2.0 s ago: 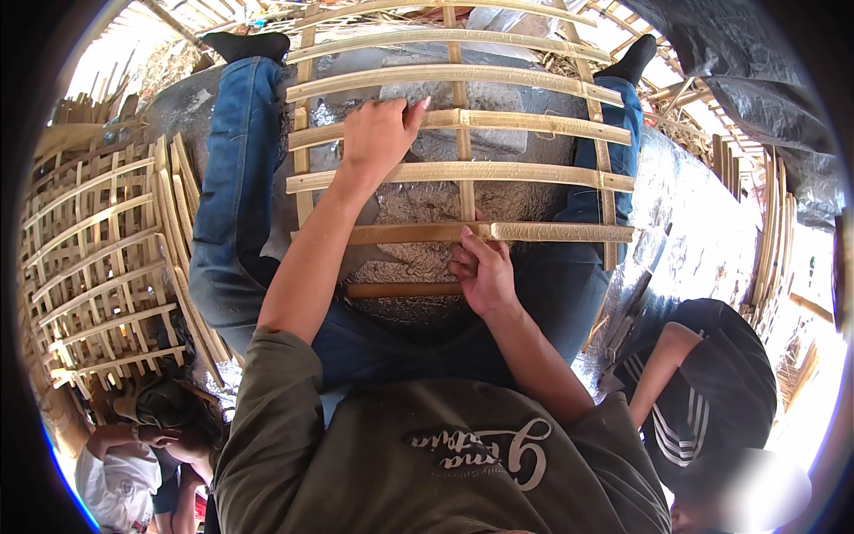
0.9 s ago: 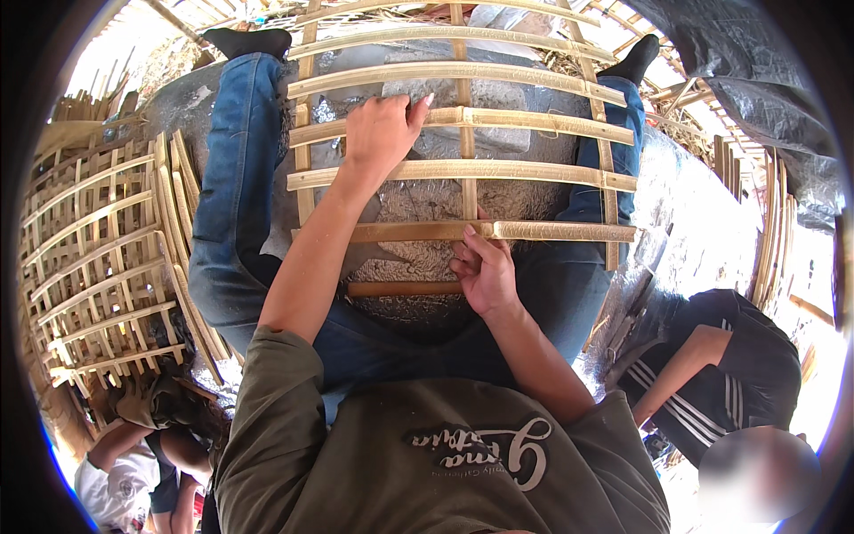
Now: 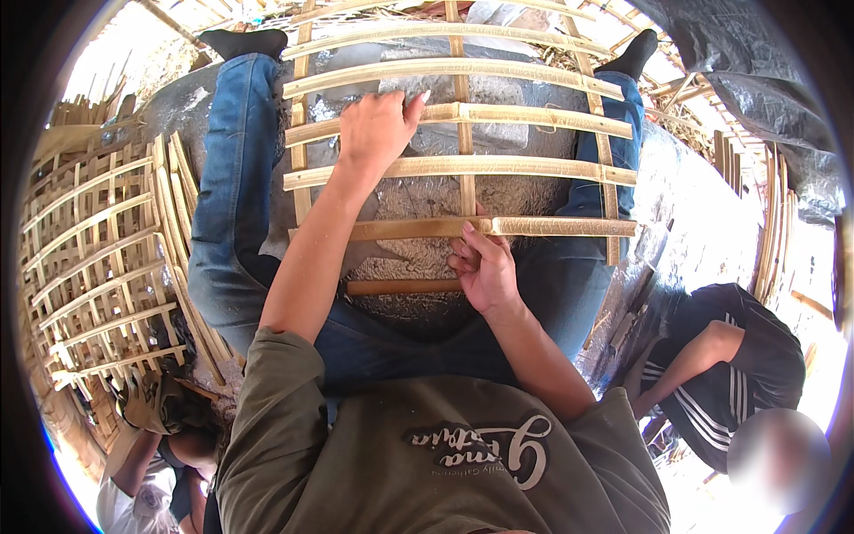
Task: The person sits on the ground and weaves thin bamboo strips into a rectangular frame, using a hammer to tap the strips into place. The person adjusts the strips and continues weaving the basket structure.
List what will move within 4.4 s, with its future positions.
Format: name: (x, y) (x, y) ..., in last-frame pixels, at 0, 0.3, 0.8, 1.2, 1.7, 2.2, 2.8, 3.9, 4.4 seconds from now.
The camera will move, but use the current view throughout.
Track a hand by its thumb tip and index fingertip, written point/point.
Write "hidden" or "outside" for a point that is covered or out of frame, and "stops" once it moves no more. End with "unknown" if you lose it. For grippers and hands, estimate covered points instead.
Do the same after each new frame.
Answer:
bamboo slat lattice frame: (462, 111) (460, 109) (441, 101) (441, 91) (426, 72) (429, 78) (432, 73) (423, 74) (423, 73)
left hand: (423, 98)/(395, 116) (424, 98)/(395, 116) (402, 90)/(373, 107) (403, 79)/(373, 94) (388, 62)/(361, 71) (468, 69)/(442, 19) unknown
right hand: (465, 227)/(467, 197) (466, 225)/(465, 196) (442, 217)/(440, 190) (444, 203)/(444, 178) (435, 178)/(433, 156) (437, 177)/(436, 161) (440, 178)/(443, 181) stops

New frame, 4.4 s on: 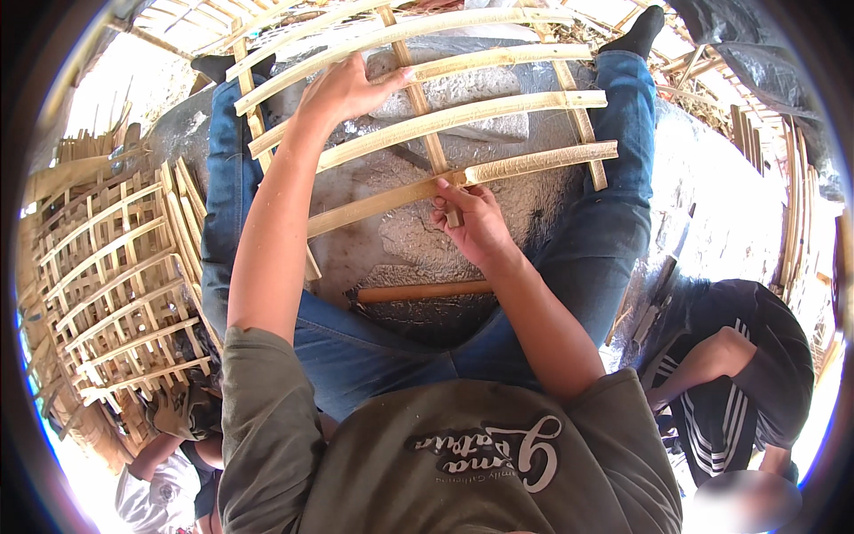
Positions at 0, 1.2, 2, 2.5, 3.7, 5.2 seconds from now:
left hand: (410, 79)/(355, 70) (441, 74)/(380, 74) (438, 76)/(379, 75) (442, 76)/(379, 77) (398, 50)/(353, 76) (463, 154)/(466, 110)
right hand: (441, 182)/(445, 180) (445, 178)/(448, 180) (454, 175)/(445, 185) (450, 176)/(444, 183) (462, 152)/(460, 156) (493, 149)/(491, 160)

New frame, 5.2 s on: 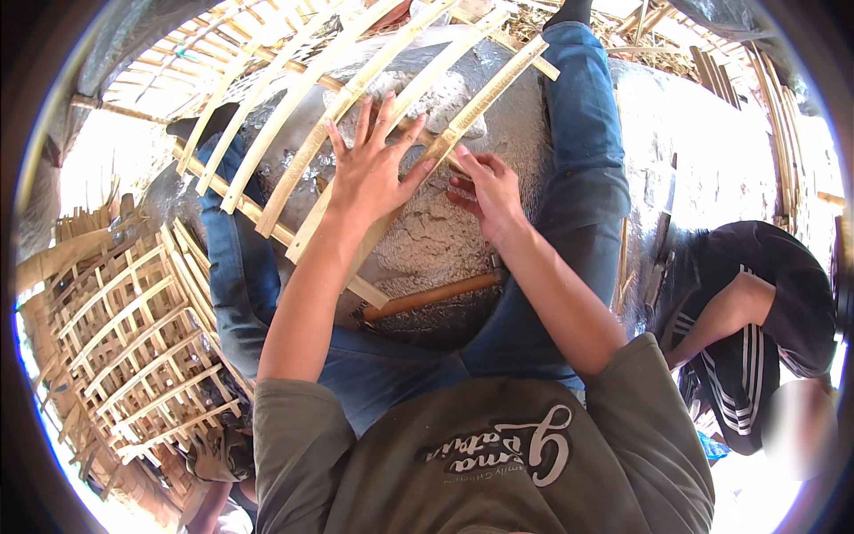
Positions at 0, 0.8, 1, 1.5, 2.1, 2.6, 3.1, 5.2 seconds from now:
bamboo slat lattice frame: (352, 93) (346, 98) (360, 90) (354, 97) (337, 60) (332, 104) (367, 108) (333, 106)
left hand: (431, 161)/(424, 119) (411, 142)/(423, 103) (319, 59)/(290, 30) (254, 35)/(243, 59) (195, 24)/(196, 43) (178, 106)/(182, 131) (213, 128)/(220, 144) (222, 76)/(220, 93)
right hand: (457, 149)/(460, 160) (447, 145)/(447, 160) (450, 146)/(448, 160) (444, 151)/(442, 167) (462, 107)/(464, 122) (465, 107)/(469, 125) (489, 93)/(496, 107) (446, 131)/(482, 127)

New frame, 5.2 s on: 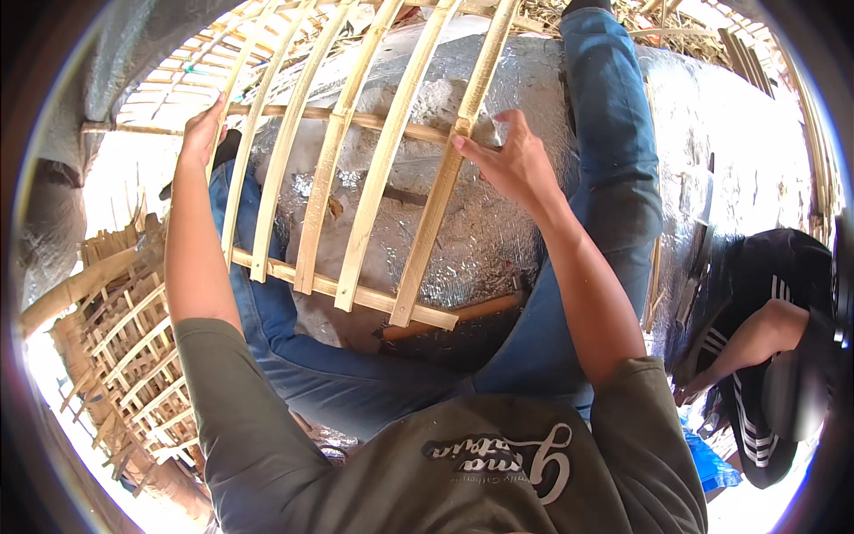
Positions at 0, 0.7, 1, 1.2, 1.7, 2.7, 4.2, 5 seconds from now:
bamboo slat lattice frame: (340, 117) (345, 106) (355, 98) stops
left hand: (226, 94)/(228, 110) (221, 81)/(224, 101) (242, 59)/(244, 75) (254, 57)/(253, 77) (357, 70)/(322, 42) (476, 135)/(428, 64) unknown
right hand: (458, 142)/(500, 131) (457, 136)/(478, 145) (461, 137)/(484, 147) (464, 134)/(484, 146) (465, 133)/(488, 140) (463, 132)/(482, 140) (503, 149)/(508, 153) (506, 138)/(510, 142)

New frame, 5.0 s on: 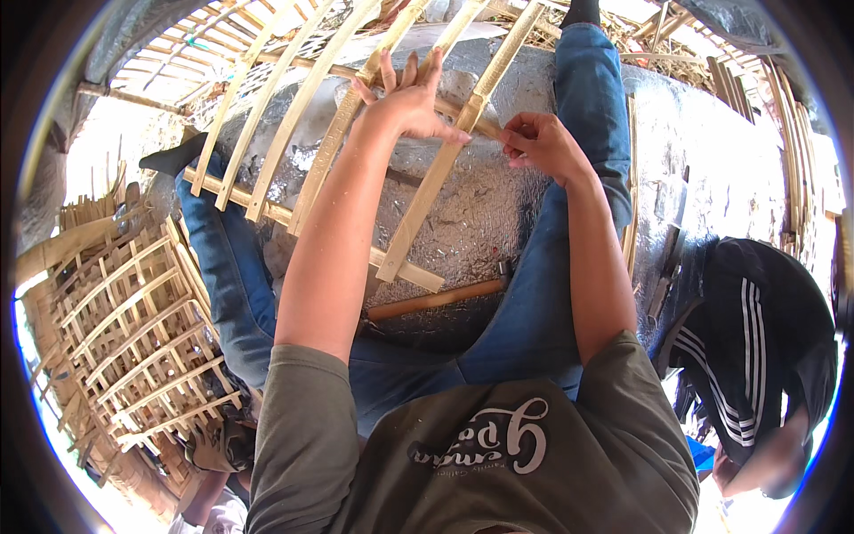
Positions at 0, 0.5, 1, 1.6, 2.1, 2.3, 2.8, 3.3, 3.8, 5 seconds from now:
small metal nail: hidden hidden hidden hidden hidden hidden hidden hidden (575, 157) (593, 152)
right hand: (501, 136)/(503, 140) (496, 135)/(502, 142) (494, 135)/(501, 143) (683, 153)/(685, 163) (672, 196)/(671, 189) (672, 196)/(670, 192) (676, 195)/(675, 192) (701, 183)/(702, 182) (586, 154)/(577, 153) (600, 149)/(597, 148)

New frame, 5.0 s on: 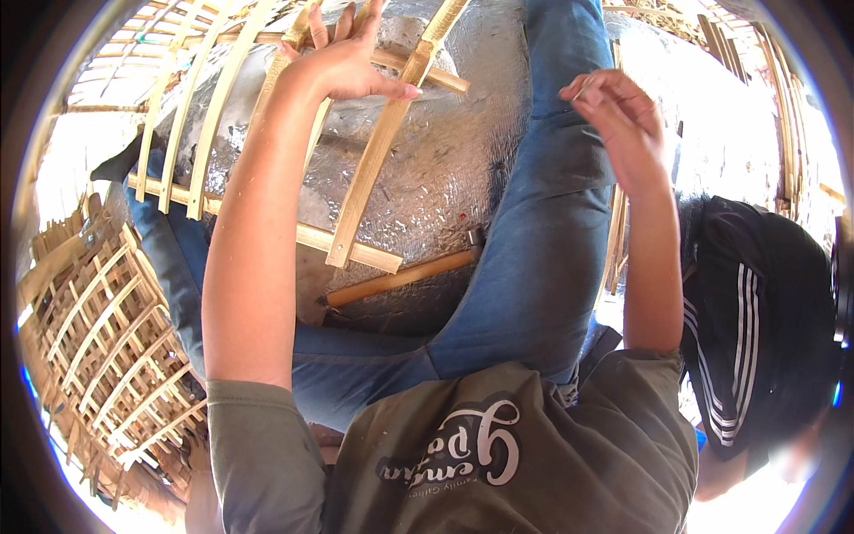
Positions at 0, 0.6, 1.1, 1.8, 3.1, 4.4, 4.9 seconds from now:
small metal nail: (574, 99) (526, 96) (520, 78) (525, 70) (519, 73) (422, 49) (421, 53)
left hand: (424, 101)/(359, 8) (405, 103)/outside (422, 102)/outside unknown
right hand: (582, 95)/(578, 94) (535, 84)/(534, 87) (518, 78)/(519, 78) (520, 72)/(516, 57) (512, 73)/(506, 64) (428, 52)/(424, 42) (426, 55)/(422, 46)

